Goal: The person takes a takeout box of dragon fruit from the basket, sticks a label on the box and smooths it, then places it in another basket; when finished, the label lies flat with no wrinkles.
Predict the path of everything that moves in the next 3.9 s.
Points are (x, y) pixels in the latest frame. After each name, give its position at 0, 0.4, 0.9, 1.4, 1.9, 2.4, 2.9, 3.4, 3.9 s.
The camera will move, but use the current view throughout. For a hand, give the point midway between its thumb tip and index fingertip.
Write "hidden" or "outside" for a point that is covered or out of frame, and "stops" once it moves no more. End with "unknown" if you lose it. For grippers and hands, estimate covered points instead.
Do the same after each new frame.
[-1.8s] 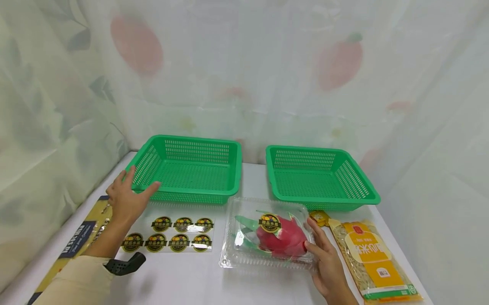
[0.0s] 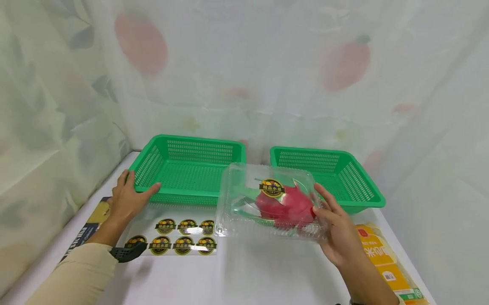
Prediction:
clear plastic takeout box of dragon fruit: (268, 202) (259, 186) (243, 163) (224, 150) (208, 150) (197, 156) (190, 162) (186, 166) (182, 169)
right hand: (311, 194) (301, 177) (281, 151) (258, 139) (239, 140) (226, 147) (214, 153) (207, 156) (202, 159)

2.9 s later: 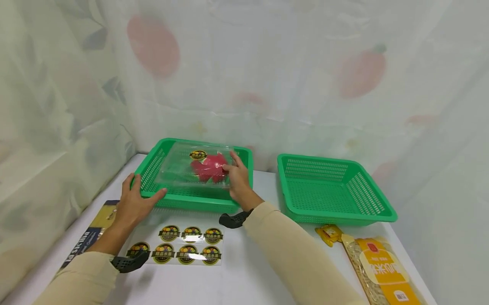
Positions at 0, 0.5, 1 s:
clear plastic takeout box of dragon fruit: (196, 167) (192, 170) (188, 173)
right hand: (221, 158) (213, 161) (208, 164)

